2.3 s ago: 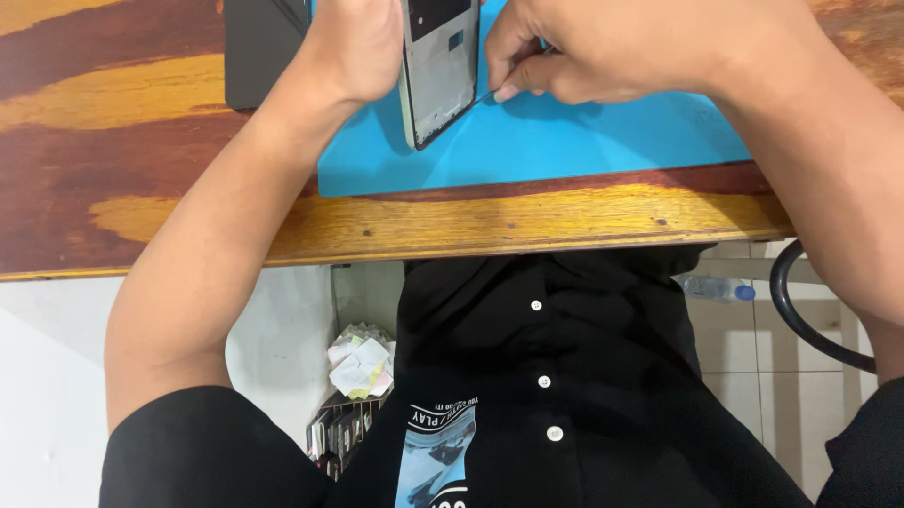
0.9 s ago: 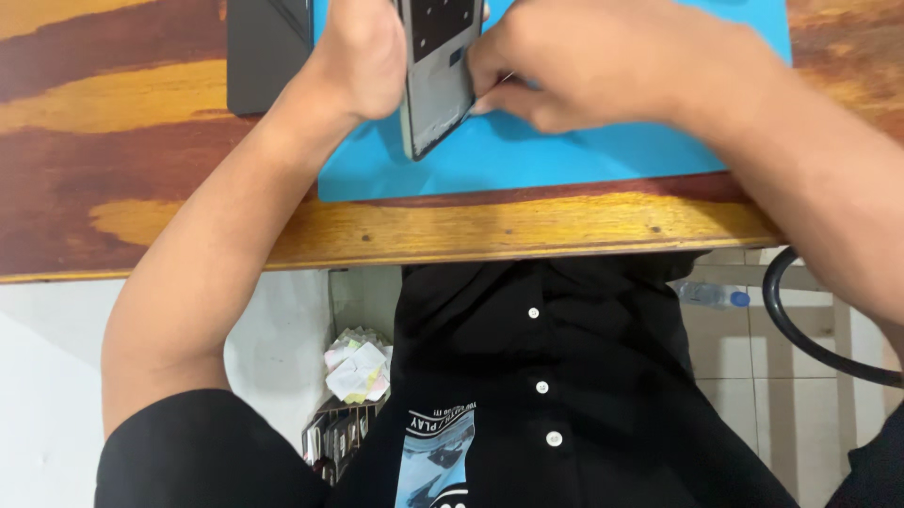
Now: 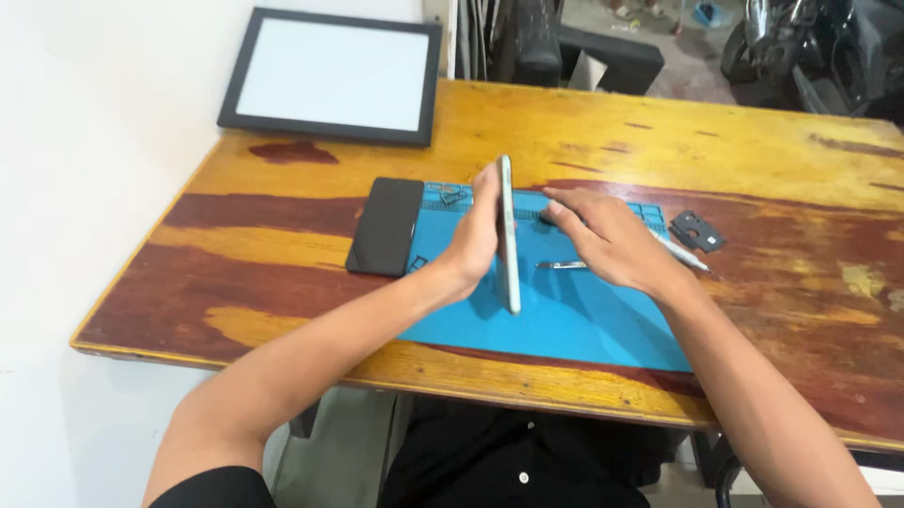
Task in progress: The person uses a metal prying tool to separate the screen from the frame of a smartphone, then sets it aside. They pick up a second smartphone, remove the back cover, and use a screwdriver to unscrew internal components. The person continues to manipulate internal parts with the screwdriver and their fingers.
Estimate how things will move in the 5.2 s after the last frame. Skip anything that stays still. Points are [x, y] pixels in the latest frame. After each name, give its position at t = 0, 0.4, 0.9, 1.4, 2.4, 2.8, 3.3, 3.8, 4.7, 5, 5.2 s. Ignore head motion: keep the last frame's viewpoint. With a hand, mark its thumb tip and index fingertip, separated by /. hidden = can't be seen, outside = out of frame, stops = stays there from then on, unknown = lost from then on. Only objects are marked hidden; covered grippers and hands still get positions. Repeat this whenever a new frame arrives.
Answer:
light-framed smartphone with exposed battery: [508, 234] [538, 222] [550, 214] [555, 194] [804, 225] [794, 265] [794, 265] [794, 265] [794, 265] [772, 260] [758, 257]
small black plastic motherboard cover: [696, 231] [696, 231] [696, 231] [696, 231] [696, 231] [696, 231] [707, 215] [700, 207] [740, 206] [727, 203] [715, 199]
silver precision screwdriver: [678, 251] [678, 251] [678, 251] [678, 251] [678, 251] [678, 251] [678, 251] [678, 251] [678, 251] [678, 251] [680, 227]
left hand: [489, 162]/[518, 172] [526, 187]/[529, 171] [536, 197]/[534, 194] [528, 200]/[536, 199] [528, 222]/[525, 201] [537, 219]/[529, 200] [540, 225]/[532, 202] [541, 232]/[535, 206] stops
right hand: [548, 200]/[541, 181] [546, 212]/[533, 194] [562, 195]/[552, 172] [551, 253]/[558, 162] [771, 217]/[812, 201] [760, 250]/[819, 247] [720, 247]/[704, 182] [690, 236]/[682, 180] [718, 224]/[769, 181] [717, 236]/[754, 206] [707, 232]/[743, 206]

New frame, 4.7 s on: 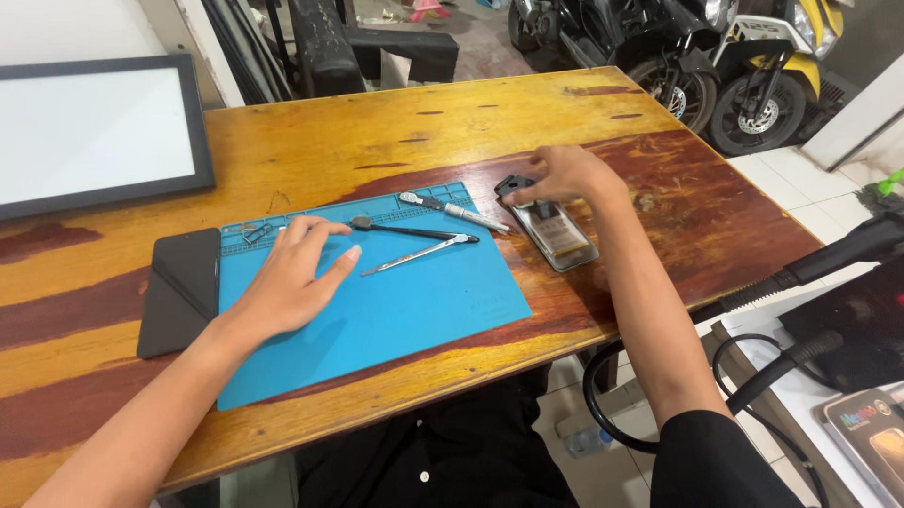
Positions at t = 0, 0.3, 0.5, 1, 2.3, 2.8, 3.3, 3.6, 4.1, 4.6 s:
light-framed smartphone with exposed battery: [554, 230] [541, 229] [531, 230] [508, 241] [492, 248] stops
small black plastic motherboard cover: [516, 188] [505, 187] [495, 186] [483, 190] hidden [470, 196] stops
black smartphone body: [181, 292] [181, 292] [181, 292] [181, 292] [166, 282] [292, 278] [338, 289] [341, 308] [341, 316] [342, 327]
black phone back cover with white sticker: hidden hidden hidden hidden hidden [302, 267] [346, 276] [347, 300] [349, 311] [350, 320]
silver precision screwdriver: [476, 219] [476, 219] [471, 217] [442, 232] stops
left hand: [354, 257]/[346, 231] [354, 257]/[343, 231] [354, 256]/[345, 232] [305, 235]/[294, 212] [223, 237]/[153, 239] [311, 252]/[288, 212] [283, 325]/[296, 232] [289, 359]/[295, 275] [295, 362]/[289, 293] [300, 379]/[289, 302]
right hand: [509, 205]/[537, 160] [510, 216]/[532, 183] [502, 214]/[525, 185] [475, 209]/[482, 174] [466, 221]/[474, 196] [396, 326]/[360, 235] [387, 329]/[368, 257] [387, 342]/[369, 265] [382, 355]/[360, 271] [411, 252]/[407, 229]

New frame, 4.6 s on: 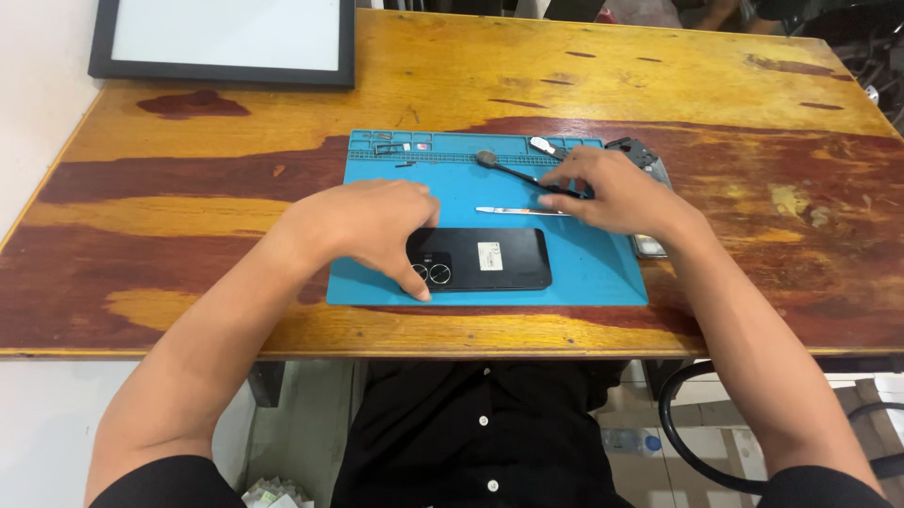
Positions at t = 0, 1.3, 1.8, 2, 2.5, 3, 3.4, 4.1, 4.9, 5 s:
black cleaning brush: [534, 179] [596, 225] [599, 228] [553, 235] [530, 221] [530, 223] [528, 224] [483, 229] [564, 238] [544, 240]
left hand: [420, 299]/[422, 226] [450, 307]/[453, 233] [448, 310]/[448, 235] [447, 311]/[450, 234] [413, 312]/[435, 230] [419, 314]/[422, 237] [421, 316]/[420, 239] [421, 317]/[422, 239] [420, 316]/[427, 239] [418, 317]/[448, 228]
right hand: [546, 207]/[545, 182] [593, 232]/[635, 231] [592, 238]/[638, 234] [554, 244]/[605, 239] [533, 235]/[578, 238] [540, 236]/[568, 242] [539, 231]/[574, 239] [491, 246]/[530, 248] [544, 263]/[588, 259] [529, 269]/[565, 270]

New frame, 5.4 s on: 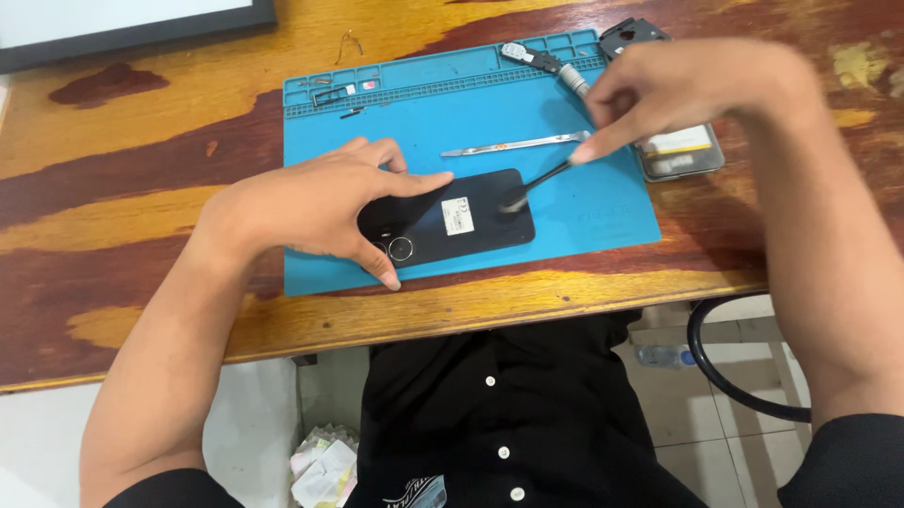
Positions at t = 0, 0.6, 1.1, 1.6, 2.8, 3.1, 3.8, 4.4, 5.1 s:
black cleaning brush: [554, 174] [566, 207] [506, 169] [486, 182] [476, 210] [469, 208] [448, 246] [431, 220] [439, 219]
left hand: [394, 293]/[456, 182] [393, 291]/[457, 183] [391, 294]/[453, 187] [390, 295]/[446, 183] [373, 285]/[400, 189] [360, 259]/[394, 169] [390, 230]/[379, 165] [389, 230]/[377, 165] [385, 224]/[376, 164]
right hand: [579, 168]/[635, 150] [587, 194]/[650, 165] [545, 154]/[593, 149] [524, 169]/[571, 159] [502, 205]/[536, 186] [496, 206]/[523, 187] [470, 241]/[499, 232] [453, 221]/[477, 211] [460, 226]/[484, 207]

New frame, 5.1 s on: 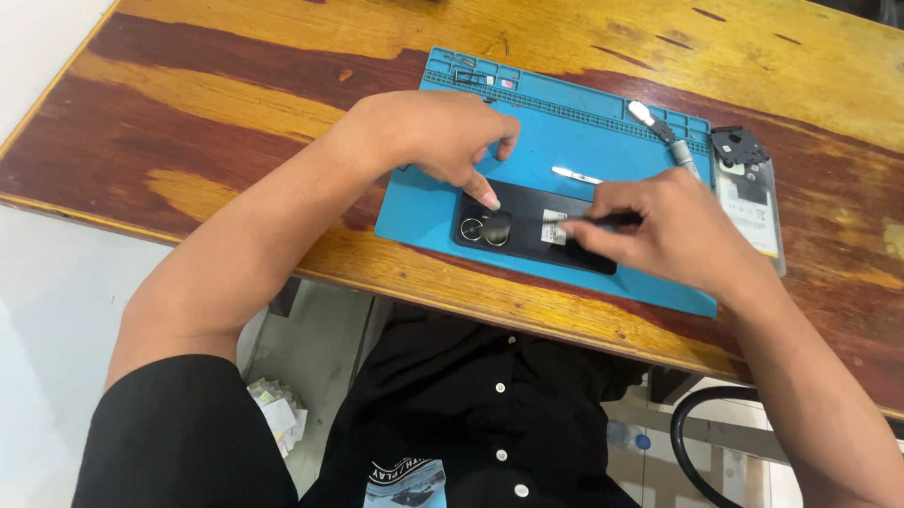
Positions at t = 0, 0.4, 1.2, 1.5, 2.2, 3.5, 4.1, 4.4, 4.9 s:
black cleaning brush: [551, 222] [550, 210] [528, 189] [530, 197] [516, 273] [549, 208] [525, 195] [523, 199] [684, 79]
left hand: [486, 208]/[496, 154] [489, 208]/[498, 153] [493, 208]/[500, 154] [491, 212]/[500, 155] [486, 213]/[494, 155] [492, 210]/[501, 156] [491, 212]/[502, 158] [486, 207]/[501, 157] [510, 263]/[538, 187]
right hand: [572, 234]/[594, 227] [581, 182]/[620, 194] [553, 145]/[589, 148] [558, 154]/[587, 161] [539, 232]/[574, 238] [576, 175]/[599, 188] [554, 157]/[582, 183] [548, 167]/[572, 188] [729, 63]/[735, 111]

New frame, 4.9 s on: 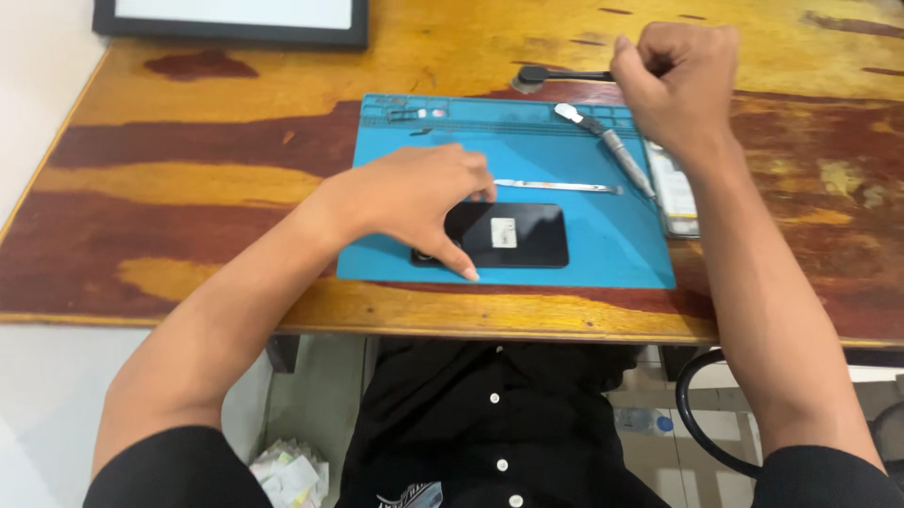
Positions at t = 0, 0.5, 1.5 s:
black phone back cover with white sticker: [490, 234] [471, 174] [494, 178]
black cleaning brush: [582, 75] [534, 118] [551, 156]
left hand: [467, 276]/[481, 199] [452, 217]/[468, 139] [461, 183]/[463, 144]
right hand: [628, 49]/[647, 90] [555, 88]/[573, 109] [619, 157]/[642, 148]

